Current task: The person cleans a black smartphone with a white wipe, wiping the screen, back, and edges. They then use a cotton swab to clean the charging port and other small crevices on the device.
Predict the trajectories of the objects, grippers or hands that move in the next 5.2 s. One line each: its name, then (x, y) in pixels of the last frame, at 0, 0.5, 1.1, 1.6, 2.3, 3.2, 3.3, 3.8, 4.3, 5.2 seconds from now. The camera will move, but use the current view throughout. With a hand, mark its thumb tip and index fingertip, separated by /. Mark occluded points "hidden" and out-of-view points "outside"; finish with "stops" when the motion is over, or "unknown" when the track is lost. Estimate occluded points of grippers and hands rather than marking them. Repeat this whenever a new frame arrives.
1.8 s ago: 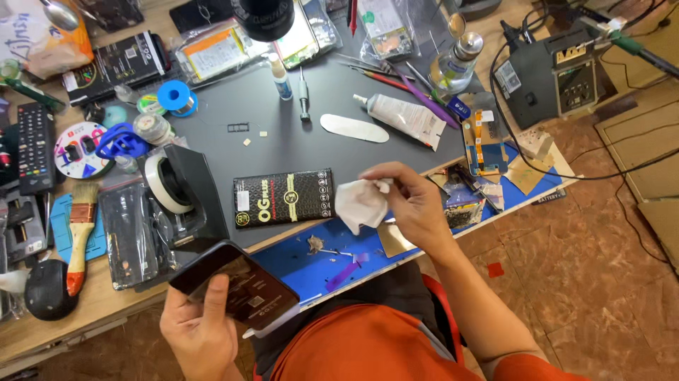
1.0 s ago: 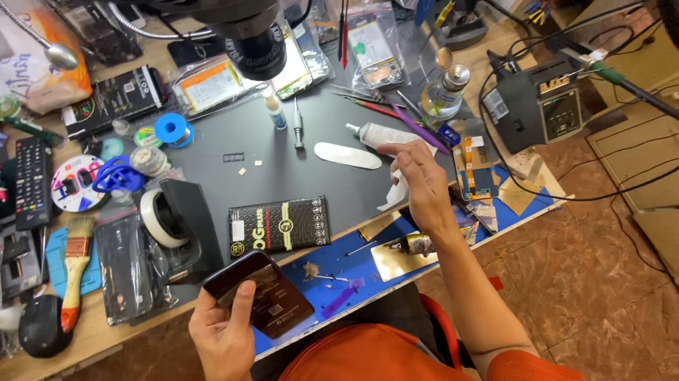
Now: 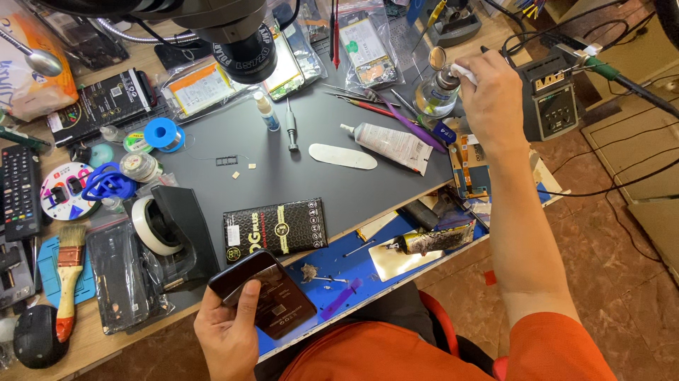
black smartphone: (262, 293) (270, 300) (248, 309) (245, 313) (266, 318) (265, 313) (267, 312) (270, 312) (275, 309) (268, 310)
white wipe: (464, 74) (462, 71) (398, 166) (320, 237) (297, 254) (466, 80) (466, 79) (461, 70) (468, 63) (258, 278)
clear printed plastic film: (275, 306) (280, 314) (257, 324) (253, 329) (269, 339) (276, 330) (278, 329) (280, 329) (283, 326) (277, 327)
left hand: (252, 284)/(245, 272) (261, 288)/(256, 270) (243, 299)/(244, 283) (245, 296)/(246, 278) (261, 302)/(265, 280) (260, 299)/(257, 281) (261, 297)/(260, 282) (265, 298)/(262, 282) (269, 293)/(271, 278) (271, 304)/(266, 291)
right hand: (461, 75)/(457, 59) (458, 70)/(456, 60) (378, 153)/(375, 156) (309, 216)/(296, 209) (283, 251)/(273, 250) (438, 83)/(457, 69) (439, 83)/(458, 68) (457, 66)/(457, 62) (464, 58)/(464, 52) (266, 279)/(253, 270)

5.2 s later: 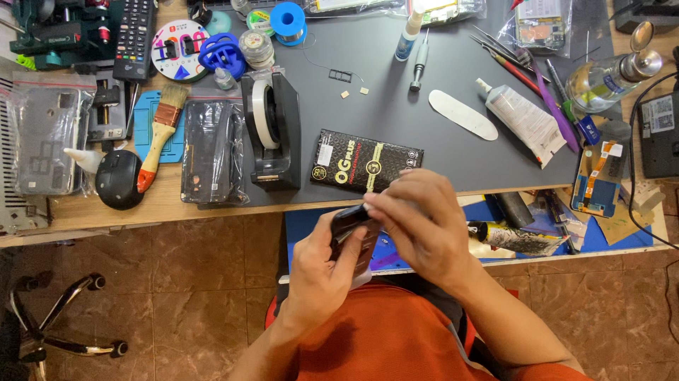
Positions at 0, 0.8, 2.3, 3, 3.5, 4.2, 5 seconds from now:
black smartphone: (354, 239) (332, 246) (351, 265) hidden hidden (350, 251) (342, 250)
white wipe: (370, 204) (377, 195) (343, 220) hidden hidden (354, 209) (380, 208)
clear printed plastic film: (359, 259) (334, 266) (345, 286) hidden hidden (347, 273) (339, 269)
left hand: (361, 235)/(356, 221) (331, 232)/(332, 209) (363, 245)/(357, 194) (360, 254)/(346, 172) (363, 253)/(345, 170) (362, 240)/(361, 233) (344, 222)/(350, 200)
right hand: (376, 209)/(370, 194) (383, 200)/(377, 185) (358, 238)/(347, 214) (357, 253)/(341, 237) (358, 258)/(346, 240) (361, 221)/(363, 206) (390, 216)/(382, 208)

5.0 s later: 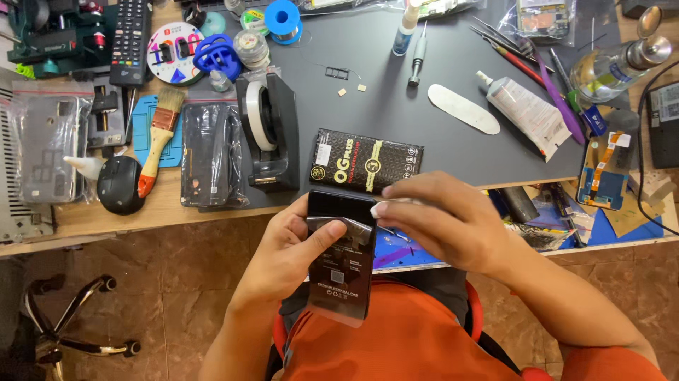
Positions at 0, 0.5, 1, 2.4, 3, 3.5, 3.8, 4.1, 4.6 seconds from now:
black smartphone: (342, 252) (339, 271) (340, 255) (361, 262) (349, 261) (339, 242) (334, 251) (325, 258) (279, 274)
white wipe: (378, 211) (375, 228) (393, 209) (344, 224) (331, 234) (371, 217) (361, 210) (357, 211) (428, 142)
clear printed plastic film: (339, 272) (331, 292) (338, 274) (360, 276) (346, 278) (338, 264) (334, 269) (324, 278) (280, 292)
left hand: (343, 224)/(349, 202) (355, 243)/(359, 227) (344, 234)/(350, 214) (363, 238)/(369, 222) (352, 242)/(350, 241) (341, 225)/(348, 206) (333, 221)/(333, 202) (335, 232)/(338, 214) (265, 238)/(279, 218)
right hand: (389, 218)/(379, 210) (389, 236)/(376, 231) (403, 204)/(391, 205) (361, 236)/(344, 219) (351, 251)/(334, 230) (370, 203)/(371, 195) (367, 208)/(363, 203) (359, 198)/(356, 192) (414, 156)/(417, 158)

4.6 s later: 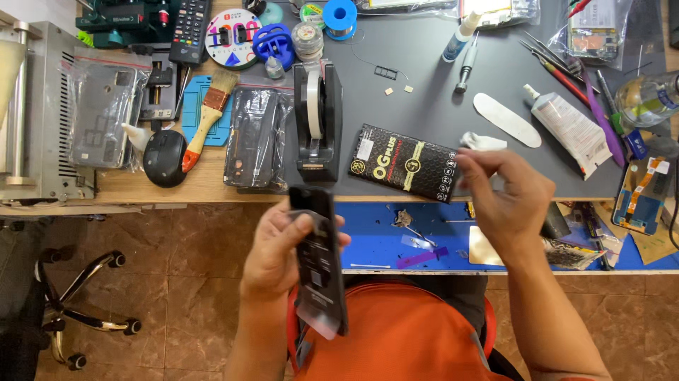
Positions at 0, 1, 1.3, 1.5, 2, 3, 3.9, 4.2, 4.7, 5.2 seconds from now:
black smartphone: (318, 257) (233, 239) (250, 257) (257, 252) (279, 255) (277, 294) (255, 236) (272, 241) (308, 238) (309, 240)
white wipe: (483, 143) (496, 115) stops
clear printed plastic film: (317, 275) (242, 257) (252, 276) (260, 270) (278, 273) (265, 313) (258, 254) (270, 258) hidden hidden
left hand: (309, 220)/(321, 204) (213, 215)/(218, 197) (241, 224)/(251, 210) (262, 233)/(268, 210) (280, 244)/(286, 227) (272, 272)/(289, 267) (265, 220)/(267, 201) (283, 229)/(280, 212) (316, 250)/(304, 176) (320, 254)/(307, 180)
right hand: (463, 156)/(464, 159) (317, 176)/(325, 178) (330, 185)/(330, 184) (326, 209)/(313, 205) (309, 232)/(289, 172) (287, 256)/(290, 214) (317, 177)/(322, 176) (326, 176)/(332, 179) (310, 249)/(305, 238) (307, 241)/(305, 237)

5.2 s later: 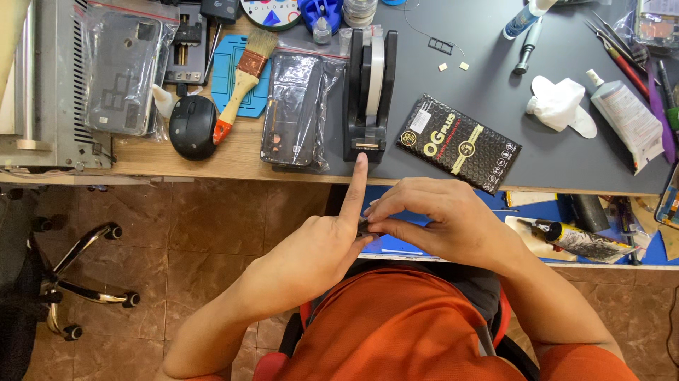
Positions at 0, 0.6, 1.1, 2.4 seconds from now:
black smartphone: (364, 228) (369, 230) (373, 232) (472, 132)
left hand: (374, 242)/(364, 162) (349, 247)/(378, 174) (388, 243)/(370, 161) (433, 106)/(476, 90)
right hand: (376, 231)/(374, 226) (377, 210)/(387, 217) (388, 236)/(371, 225) (566, 333)/(551, 337)

